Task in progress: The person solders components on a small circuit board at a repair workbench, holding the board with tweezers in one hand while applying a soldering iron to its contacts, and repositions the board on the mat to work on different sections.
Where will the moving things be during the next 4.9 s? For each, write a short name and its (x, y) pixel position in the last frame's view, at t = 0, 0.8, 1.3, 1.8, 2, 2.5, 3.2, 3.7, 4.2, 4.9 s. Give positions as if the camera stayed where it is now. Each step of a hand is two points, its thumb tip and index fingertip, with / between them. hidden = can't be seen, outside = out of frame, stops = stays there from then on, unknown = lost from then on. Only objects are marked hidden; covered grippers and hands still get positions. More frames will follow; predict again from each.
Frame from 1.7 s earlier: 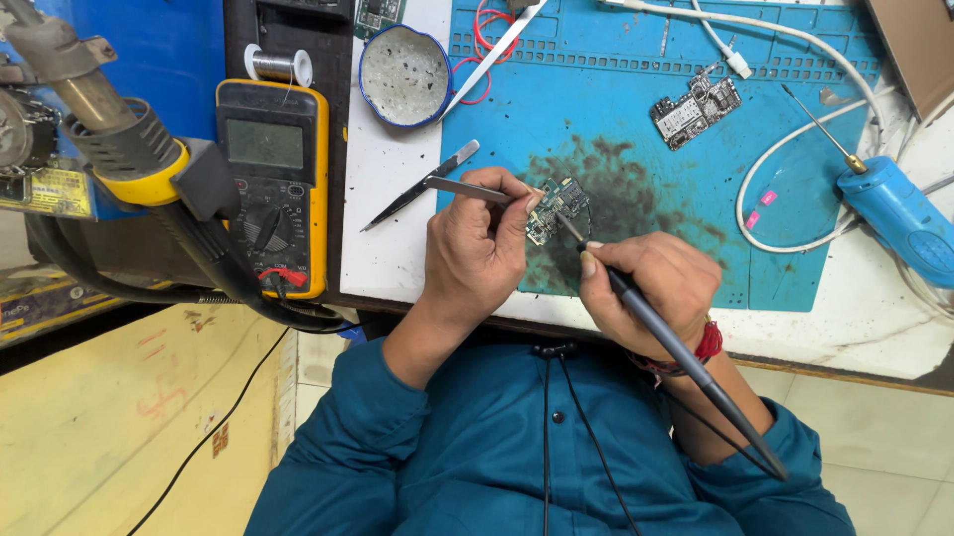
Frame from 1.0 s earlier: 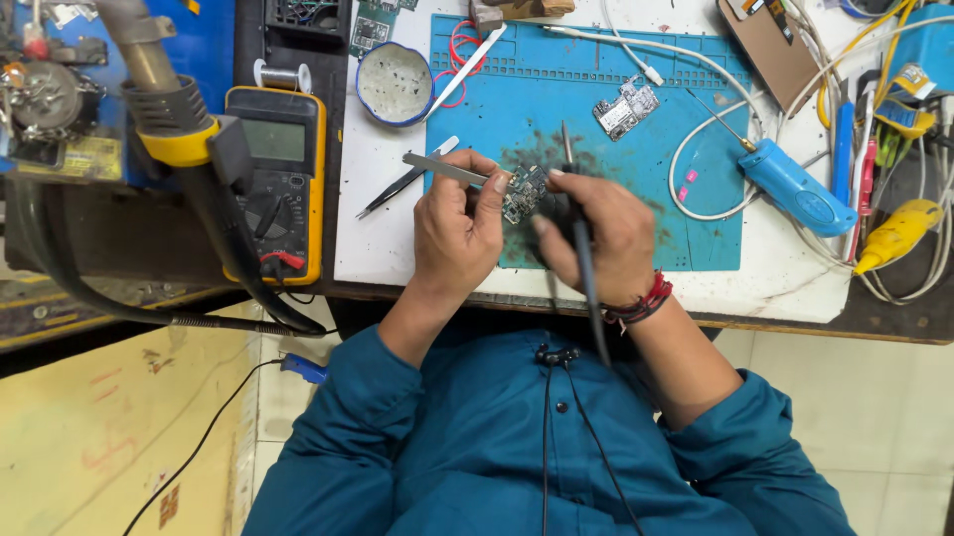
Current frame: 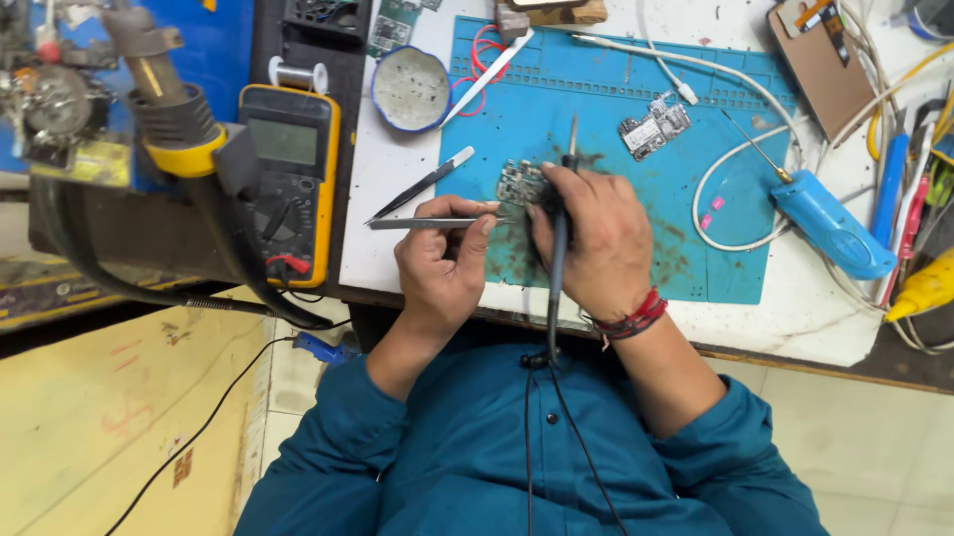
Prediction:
grey soldering iron: (560, 241) (645, 207) (604, 243) (658, 255) (629, 253) (594, 258) (662, 278) (649, 282) stops
silver tweezers: (435, 222) (459, 163) (466, 231) (444, 215) (447, 215) (444, 214) (475, 224) stops
small green circuit board: (523, 183) (509, 128) stops
black circuit board with silver shield: (654, 127) (626, 155) (569, 206) (589, 223) (562, 252) (552, 236) (544, 189) stops
left hand: (487, 220)/(474, 207) (502, 167)/(500, 162) (499, 207)/(489, 180) (492, 199)/(484, 180) (495, 201)/(486, 184) (491, 203)/(485, 188) (519, 215)/(516, 203) stops
right hand: (534, 211)/(548, 167) (608, 183)/(659, 135) (547, 236)/(602, 177) (623, 195)/(632, 183) (604, 203)/(612, 183) (547, 265)/(568, 190) (616, 242)/(624, 229) (596, 243)/(605, 240) stops

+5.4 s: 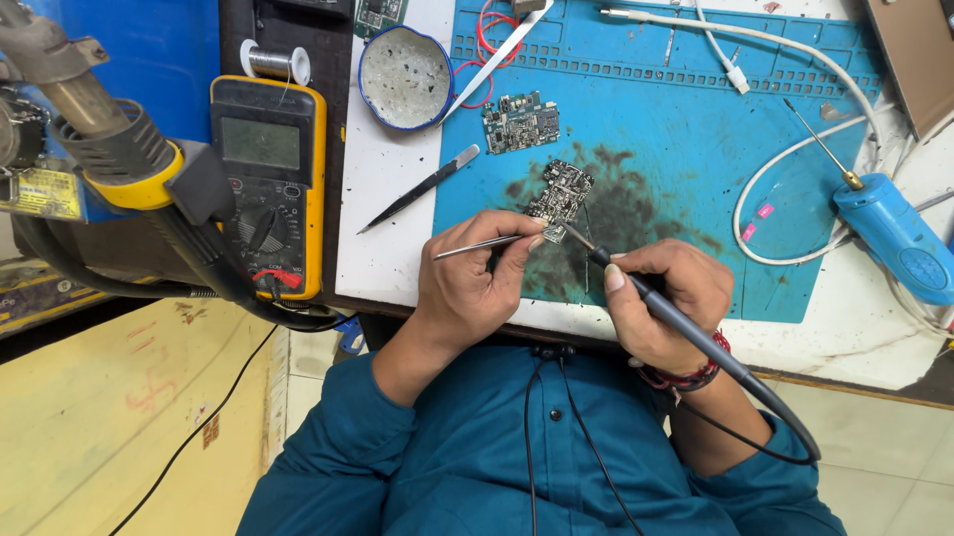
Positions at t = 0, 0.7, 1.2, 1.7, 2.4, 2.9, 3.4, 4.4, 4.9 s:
grey soldering iron: (672, 316) (603, 289) (673, 326) (663, 331) (663, 328) (663, 327) (663, 327) (667, 333) (670, 334)
left hand: (539, 236)/(533, 225) (540, 237)/(533, 231) (533, 231)/(523, 222) (534, 231)/(525, 222) (533, 231)/(526, 222) (532, 230)/(525, 221) (534, 229)/(526, 223) (526, 228)/(514, 219) (526, 226)/(514, 220)
right hand: (614, 267)/(625, 266) (566, 262)/(579, 217) (613, 273)/(623, 263) (599, 278)/(609, 268) (599, 276)/(609, 267) (599, 275)/(611, 268) (598, 273)/(611, 267) (599, 281)/(608, 273) (604, 285)/(610, 276)

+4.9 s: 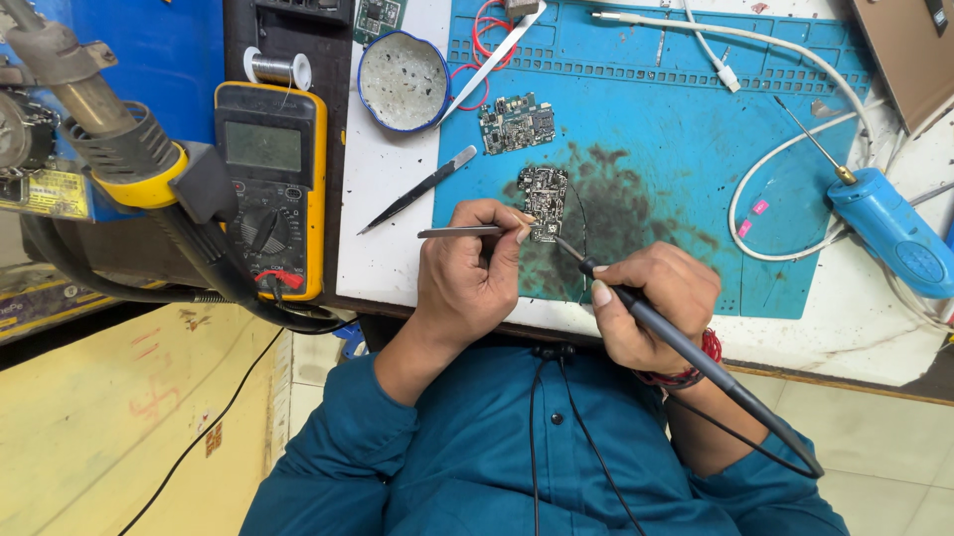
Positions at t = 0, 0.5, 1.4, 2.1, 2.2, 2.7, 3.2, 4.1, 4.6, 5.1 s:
grey soldering iron: (666, 331) (665, 331) (617, 274) (577, 264) (572, 268) (647, 283) (659, 314) (648, 306) stops
silver tweezers: (471, 231) (472, 233) (438, 231) (418, 237) (420, 236) (450, 232) (476, 233) (474, 234) stops
black circuit board with silver shield: (544, 203) (543, 203) (542, 207) (540, 222) (536, 229) (573, 233) (571, 225) stops
left hand: (522, 226)/(510, 221) (522, 227)/(510, 222) (490, 226)/(472, 214) (457, 230)/(435, 213) (464, 229)/(441, 212) (501, 227)/(492, 215) (522, 227)/(512, 220) (524, 226)/(511, 219) (522, 227)/(512, 223) (514, 223)/(507, 217)
right hand: (600, 283)/(606, 274) (600, 285)/(608, 276) (593, 253)/(599, 211) (544, 258)/(557, 203) (542, 256)/(552, 206) (596, 264)/(649, 207) (595, 255)/(605, 256) (583, 251)/(594, 252) stops

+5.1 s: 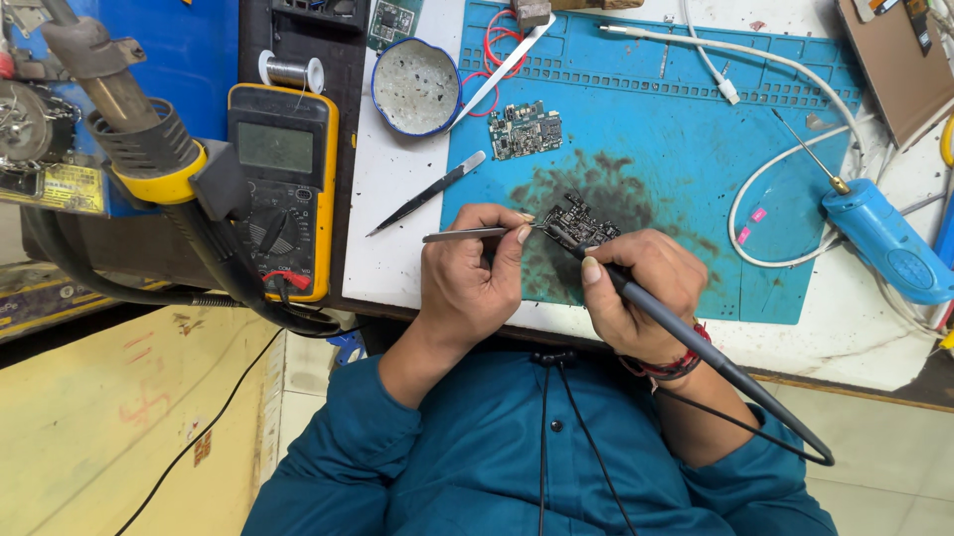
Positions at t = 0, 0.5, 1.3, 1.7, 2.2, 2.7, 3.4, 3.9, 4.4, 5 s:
grey soldering iron: (654, 308) (653, 308) (650, 309) (650, 309) (599, 272) (599, 278) (610, 280) (656, 281) (677, 307) (661, 308)
silver tweezers: (479, 232) (480, 233) (481, 232) (481, 232) (480, 233) (380, 192) (384, 147) (364, 198) (476, 236) (483, 231)
left hand: (524, 226)/(517, 220) (526, 226)/(518, 223) (525, 226)/(518, 223) (526, 226)/(518, 223) (526, 226)/(519, 221) (439, 170)/(424, 152) (426, 125)/(419, 116) (427, 162)/(412, 154) (525, 227)/(516, 221) (530, 222)/(522, 219)
right hand: (589, 256)/(600, 257) (588, 256)/(599, 255) (589, 254)/(598, 253) (589, 256)/(599, 256) (570, 247)/(583, 208) (564, 256)/(583, 215) (570, 255)/(594, 217) (622, 237)/(655, 213) (615, 257)/(621, 252) (596, 259)/(604, 254)

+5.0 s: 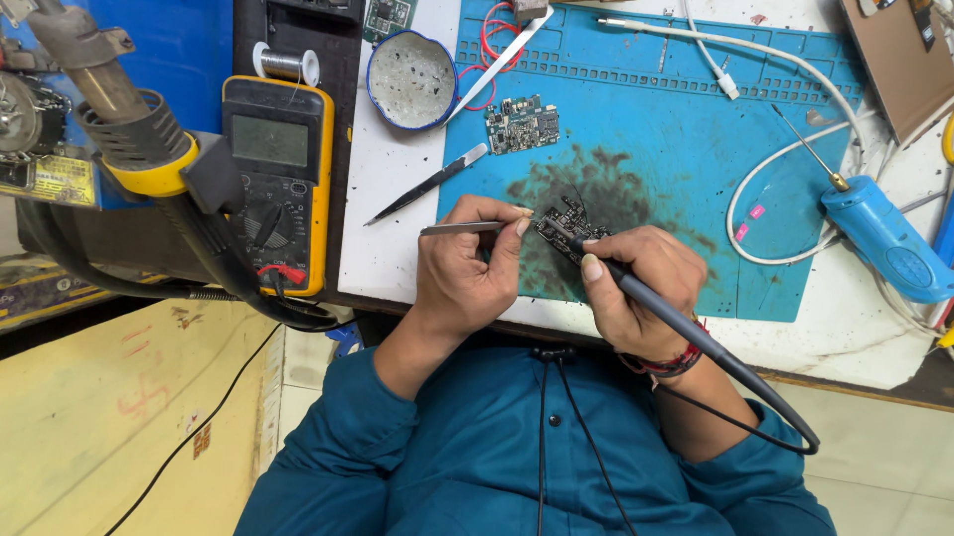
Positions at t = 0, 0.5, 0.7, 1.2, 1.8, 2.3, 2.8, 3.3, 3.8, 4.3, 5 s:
right hand: (588, 254)/(596, 250) (591, 257)/(600, 253) (588, 259)/(598, 256) (589, 256)/(598, 254) (589, 256)/(599, 255) (587, 260)/(596, 256) (585, 258)/(593, 255) (584, 261)/(592, 257) (594, 255)/(613, 235) (594, 252)/(602, 254) (593, 255)/(601, 258)

